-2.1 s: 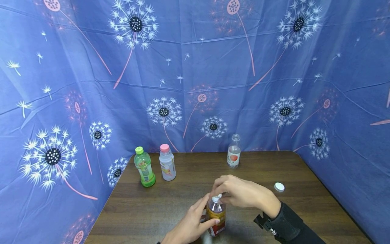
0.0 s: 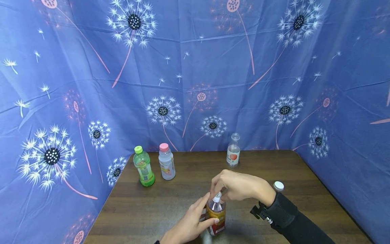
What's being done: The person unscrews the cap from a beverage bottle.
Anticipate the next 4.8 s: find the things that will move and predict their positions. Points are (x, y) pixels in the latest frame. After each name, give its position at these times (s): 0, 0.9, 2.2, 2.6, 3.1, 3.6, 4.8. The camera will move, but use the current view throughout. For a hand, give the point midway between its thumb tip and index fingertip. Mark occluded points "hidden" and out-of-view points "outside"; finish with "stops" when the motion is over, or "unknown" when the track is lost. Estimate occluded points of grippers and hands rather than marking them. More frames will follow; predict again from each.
right hand: (218, 204) (215, 204) (214, 198) (212, 198) (217, 202) (215, 203) (216, 198)

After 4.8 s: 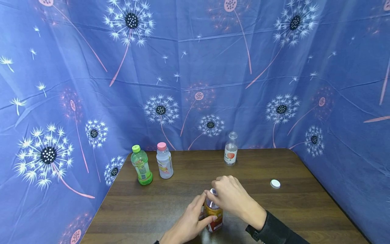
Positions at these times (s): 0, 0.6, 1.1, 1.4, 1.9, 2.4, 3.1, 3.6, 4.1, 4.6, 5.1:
tea bottle with red and yellow label: (213, 213) (213, 213) (213, 212) (209, 204) (198, 180) (194, 167) (188, 159) stops
small white tea bottle cap: (213, 191) (212, 191) (214, 190) (207, 185) (196, 162) (192, 152) (185, 144) stops
left hand: (214, 206) (213, 206) (214, 205) (209, 196) (198, 174) (192, 161) (185, 154) (182, 152) (183, 151) (187, 153) (205, 156)
right hand: (214, 196) (213, 196) (213, 194) (222, 182) (242, 180) (251, 181) (260, 186) (262, 191) (262, 194) (263, 195) (265, 196)

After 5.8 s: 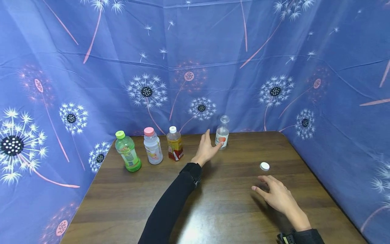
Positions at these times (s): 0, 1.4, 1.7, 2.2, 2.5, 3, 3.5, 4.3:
clear bottle with white fruit label: (222, 134) (223, 133) (222, 134) (220, 139) (219, 146) (212, 158) (204, 177) (200, 193)
left hand: (217, 136) (222, 133) (221, 135) (220, 140) (219, 144) (214, 155) (207, 174) (205, 190)
right hand: (258, 184) (263, 190) (264, 190) (263, 189) (261, 188) (258, 185) (255, 181) (256, 170)

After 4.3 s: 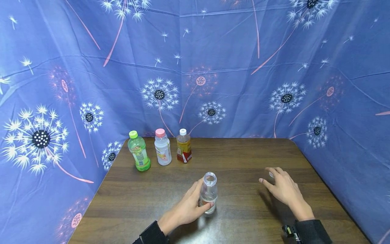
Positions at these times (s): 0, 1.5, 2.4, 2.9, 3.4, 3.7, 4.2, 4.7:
wide white bottle cap: (271, 174) (272, 174) (254, 168) (239, 169) (222, 175) (214, 177) stops
right hand: (265, 176) (274, 175) (254, 169) (238, 171) (221, 178) (213, 181) (210, 183) (209, 182)

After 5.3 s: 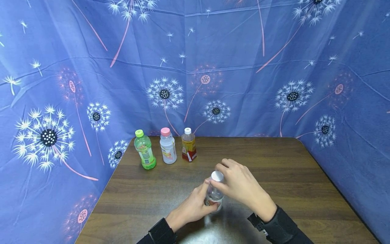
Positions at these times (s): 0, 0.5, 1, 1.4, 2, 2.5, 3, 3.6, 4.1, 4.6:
right hand: (213, 180) (217, 187) (216, 186) (213, 184) (213, 182) (217, 187) (217, 186) (216, 185) stops

